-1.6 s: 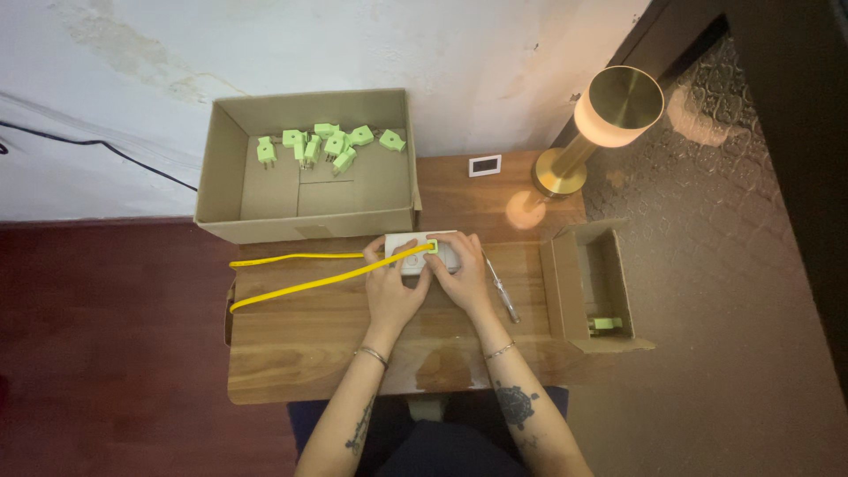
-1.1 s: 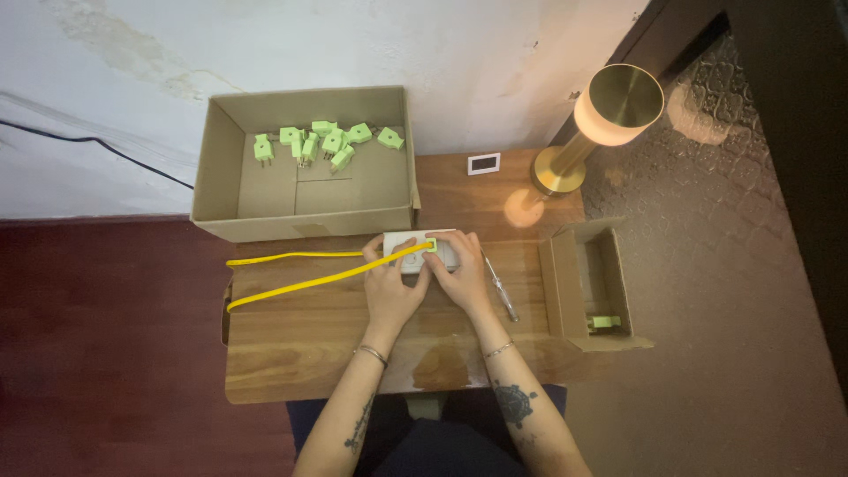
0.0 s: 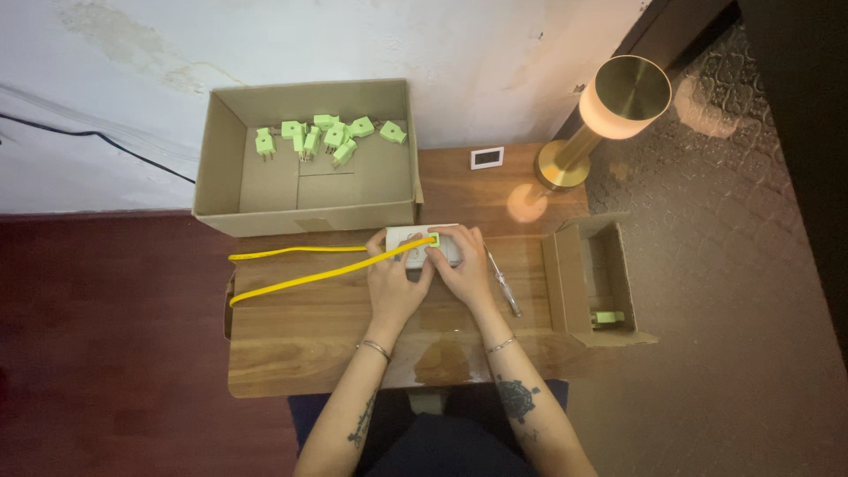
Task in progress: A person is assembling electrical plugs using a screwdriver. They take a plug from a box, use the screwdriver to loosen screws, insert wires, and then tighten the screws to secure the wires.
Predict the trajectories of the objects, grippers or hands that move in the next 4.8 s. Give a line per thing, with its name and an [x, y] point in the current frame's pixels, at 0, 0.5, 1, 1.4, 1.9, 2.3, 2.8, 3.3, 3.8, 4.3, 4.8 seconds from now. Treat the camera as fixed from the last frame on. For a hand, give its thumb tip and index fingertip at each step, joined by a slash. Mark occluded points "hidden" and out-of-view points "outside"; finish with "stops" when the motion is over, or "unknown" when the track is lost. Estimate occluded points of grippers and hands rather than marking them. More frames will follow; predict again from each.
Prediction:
left hand: [434, 260]/[420, 237] [421, 255]/[410, 230] [411, 249]/[400, 228] [413, 252]/[397, 228] [414, 251]/[396, 228] [415, 251]/[396, 228] [415, 252]/[397, 229] [414, 251]/[395, 232] [419, 251]/[393, 232] [419, 250]/[392, 231] [427, 254]/[402, 234]

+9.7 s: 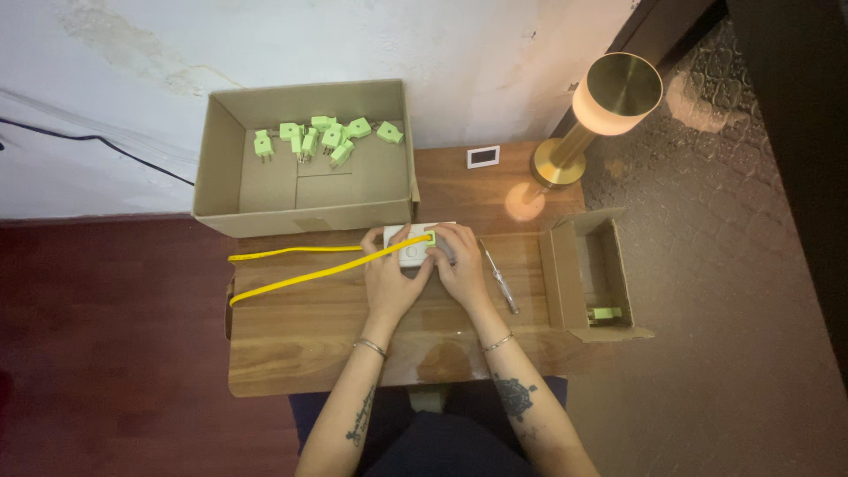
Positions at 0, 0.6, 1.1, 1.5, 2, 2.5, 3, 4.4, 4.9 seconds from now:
green electrical plug: [431, 240] [432, 239] [433, 240] [429, 252] [450, 286] [459, 293] stops
yellow power cable: [325, 273] [325, 273] [324, 278] [322, 285] [330, 303] stops
slim silver screwdriver: [501, 281] [501, 281] [501, 281] [501, 281] [501, 281] [501, 281] [499, 274] [493, 291] [485, 290]
left hand: [434, 260]/[409, 225] [435, 258]/[409, 225] [433, 261]/[410, 226] [431, 270]/[419, 243] [447, 313]/[448, 307] [454, 308]/[453, 286] [462, 304]/[455, 287] stops
right hand: [428, 247]/[428, 231] [427, 247]/[430, 232] [428, 248]/[430, 233] [428, 258]/[428, 243] [448, 295]/[447, 277] [460, 304]/[457, 275] [483, 295]/[484, 275] [485, 292]/[492, 287] [476, 291]/[484, 290]

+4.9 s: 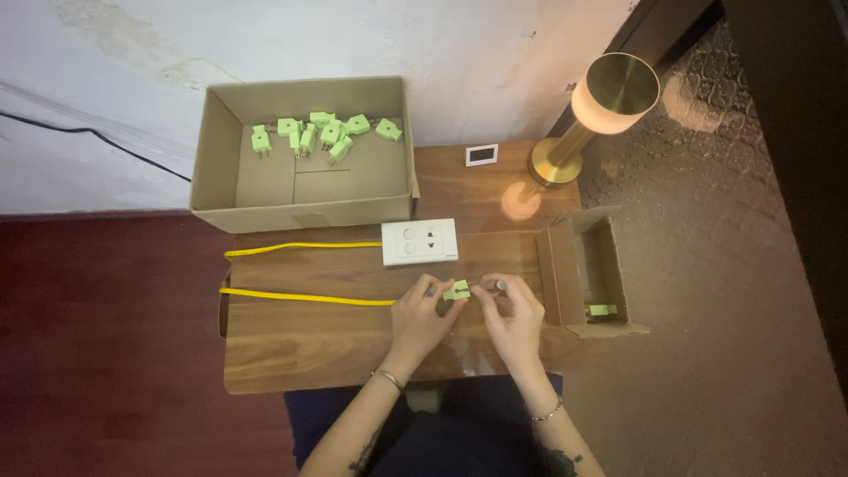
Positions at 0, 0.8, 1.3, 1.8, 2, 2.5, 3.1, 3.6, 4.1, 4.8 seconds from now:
slim silver screwdriver: [486, 286] [468, 276] [478, 285] [471, 282] stops
right hand: [476, 288]/[484, 287] [455, 283]/[457, 274] [479, 291]/[465, 263] [461, 288]/[466, 279] [469, 287]/[457, 274] [459, 288]/[461, 277] [456, 290]/[460, 278] [460, 291]/[459, 261] [466, 283]/[456, 275] [461, 285]/[465, 275]

